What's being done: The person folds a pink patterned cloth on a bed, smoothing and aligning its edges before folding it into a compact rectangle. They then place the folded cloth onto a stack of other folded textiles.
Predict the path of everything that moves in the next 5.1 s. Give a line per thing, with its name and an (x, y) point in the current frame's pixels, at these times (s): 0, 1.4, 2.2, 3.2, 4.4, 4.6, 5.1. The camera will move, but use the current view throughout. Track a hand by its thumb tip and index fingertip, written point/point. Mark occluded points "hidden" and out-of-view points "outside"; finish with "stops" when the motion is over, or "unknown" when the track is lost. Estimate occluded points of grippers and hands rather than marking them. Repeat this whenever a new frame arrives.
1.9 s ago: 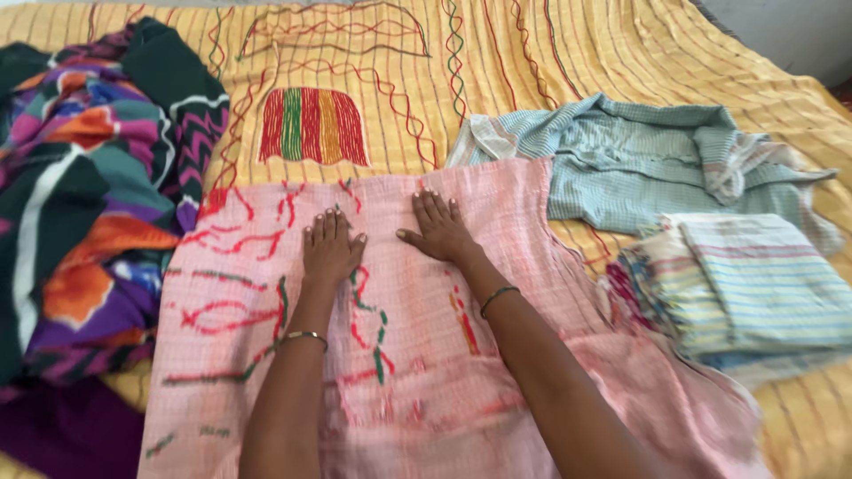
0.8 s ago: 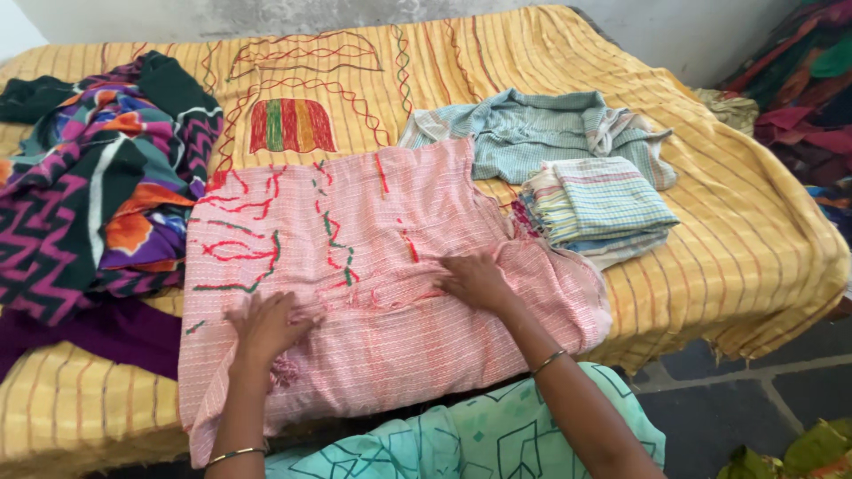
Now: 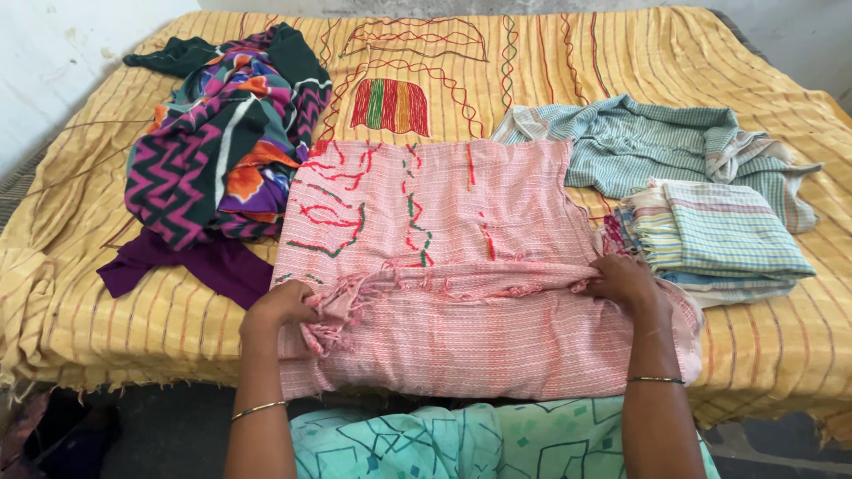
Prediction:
pink embroidered cloth: (459, 273) (447, 254) (447, 262) (431, 256) (430, 262) (439, 268) (422, 252)
left hand: (314, 320)/(311, 307) (307, 232)/(287, 224) (328, 263)/(321, 237) (673, 254)/(707, 221) (303, 388)/(330, 328) (280, 376)/(302, 323) (228, 310)/(226, 291)
right hand: (582, 291)/(592, 274) (570, 221)/(574, 213) (541, 251)/(561, 228) (539, 266)/(544, 248) (606, 356)/(593, 314) (619, 345)/(606, 317) (651, 309)/(654, 283)

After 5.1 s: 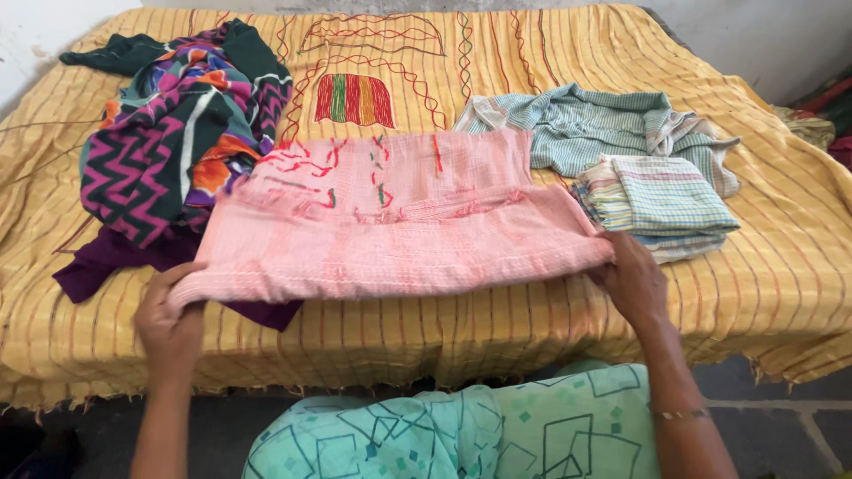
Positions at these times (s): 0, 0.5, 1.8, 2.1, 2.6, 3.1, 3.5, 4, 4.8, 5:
pink embroidered cloth: (393, 226) (395, 255) (403, 215) (402, 211) (406, 226) (406, 238) (402, 238) (413, 239) (437, 239) (442, 237)
left hand: (202, 292)/(199, 272) (205, 272)/(202, 266) (324, 224)/(305, 204) (338, 272)/(335, 228) (283, 267)/(294, 246) (271, 289)/(278, 264) (342, 310)/(325, 254) (389, 292)/(405, 253) (365, 305)/(366, 255) (306, 309)/(287, 259)
right hand: (602, 262)/(603, 239) (605, 247)/(600, 233) (482, 205)/(483, 183) (505, 234)/(501, 204) (592, 231)/(583, 218) (626, 234)/(625, 234) (592, 252)/(595, 270) (612, 224)/(612, 231) (421, 258)/(433, 226) (422, 257)/(434, 227)

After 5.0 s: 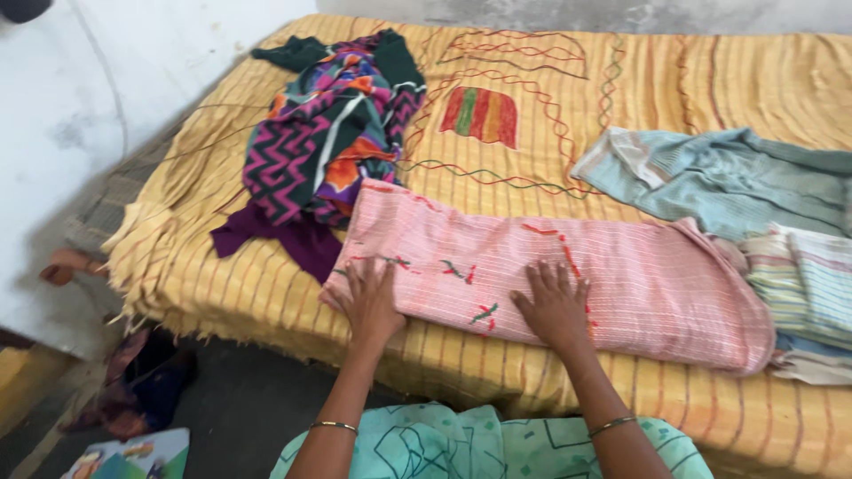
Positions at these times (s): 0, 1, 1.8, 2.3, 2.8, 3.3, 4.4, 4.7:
pink embroidered cloth: (539, 277) (542, 275) (526, 276) (539, 272) (593, 273) (599, 268) (569, 269) (524, 281)
left hand: (394, 317)/(388, 267) (330, 276)/(323, 278) (346, 273)/(347, 277) (402, 235)/(386, 223) (640, 325)/(637, 283) (639, 337)/(638, 298) (515, 260)/(495, 237) (454, 271)/(429, 238)
right hand: (514, 294)/(533, 266) (515, 292)/(531, 265) (514, 296)/(529, 269) (529, 292)/(537, 269) (654, 252)/(625, 251) (621, 273)/(639, 241) (642, 289)/(671, 260) (577, 290)/(606, 252)

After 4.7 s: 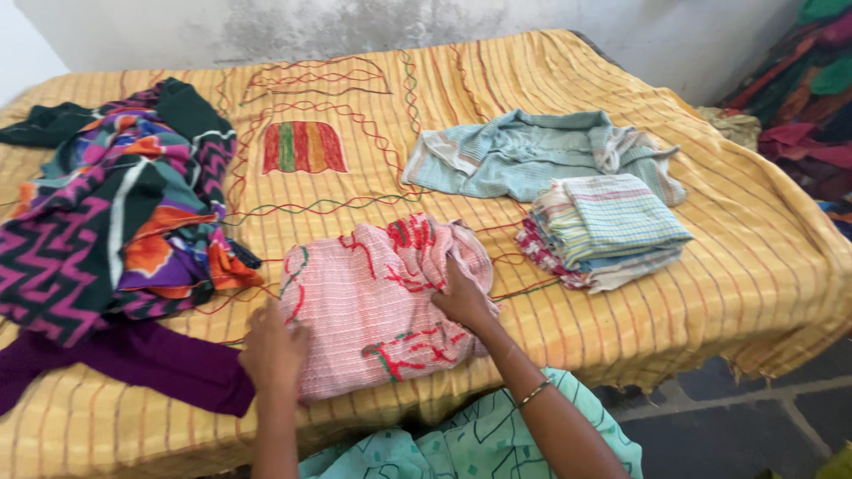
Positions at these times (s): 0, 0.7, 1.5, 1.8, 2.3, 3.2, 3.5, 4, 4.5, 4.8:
left hand: (310, 324)/(271, 299) (387, 335)/(355, 296) (390, 338)/(351, 299) (386, 332)/(349, 299) (389, 333)/(363, 294) (383, 326)/(357, 292) (381, 326)/(354, 292) (387, 327)/(358, 294) (386, 305)/(342, 286) (385, 306)/(339, 288)
right hand: (436, 296)/(449, 252) (474, 287)/(491, 246) (416, 266)/(431, 237) (457, 245)/(468, 244) (476, 239)/(489, 240) (492, 290)/(503, 283) (487, 310)/(506, 322) (470, 304)/(481, 273) (386, 287)/(389, 252) (410, 255)/(426, 229)

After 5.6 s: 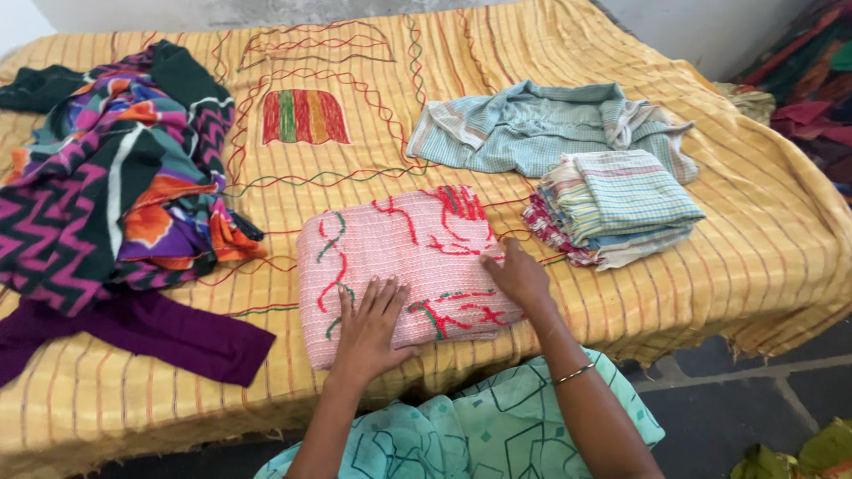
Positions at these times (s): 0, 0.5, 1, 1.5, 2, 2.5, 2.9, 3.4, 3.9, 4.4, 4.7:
pink embroidered cloth: (402, 273) (413, 270) (390, 281) (392, 285) (394, 277) (398, 274) (394, 281) (398, 282) (420, 249) (456, 251) (454, 247)
left hand: (413, 352)/(402, 285) (364, 345)/(377, 289) (318, 350)/(348, 308) (350, 341)/(347, 312) (357, 290)/(350, 290) (396, 277)/(377, 253) (359, 281)/(328, 259) (332, 289)/(292, 282) (346, 264)/(301, 239) (378, 276)/(332, 257) (378, 273)/(331, 255)
right hand: (480, 259)/(505, 246) (475, 264)/(504, 246) (441, 273)/(464, 235) (458, 271)/(475, 238) (440, 266)/(444, 234) (413, 263)/(432, 228) (442, 265)/(480, 232) (444, 265)/(457, 243) (472, 241)/(484, 205) (499, 245)/(531, 210) (609, 216)/(639, 216)

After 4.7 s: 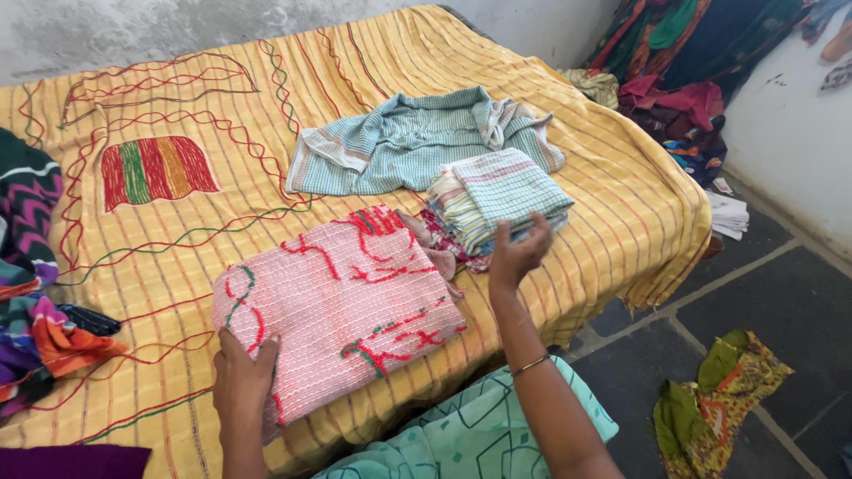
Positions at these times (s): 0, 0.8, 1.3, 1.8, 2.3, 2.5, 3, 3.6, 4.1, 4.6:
pink embroidered cloth: (335, 306) (346, 301) (319, 313) (314, 386) stops
stack of folded checked towels: (497, 205) (495, 202) (389, 178) (313, 286) (318, 290) (321, 289) (328, 299) (318, 307) (317, 299) (318, 298)
left hand: (276, 338)/(219, 330) (278, 336)/(227, 327) (282, 332)/(234, 323) (245, 324)/(244, 324) (267, 318)/(249, 304) (268, 319)/(261, 309) (273, 336)/(275, 340) (277, 356)/(262, 313) (238, 322)/(255, 303) (268, 321)/(238, 324)
right hand: (501, 223)/(528, 217) (500, 208)/(521, 203) (401, 223)/(438, 192) (335, 322)/(305, 301) (318, 344)/(310, 302) (288, 349)/(297, 292) (298, 323)/(291, 286) (293, 346)/(281, 322) (294, 351)/(272, 328) (289, 370)/(266, 343)

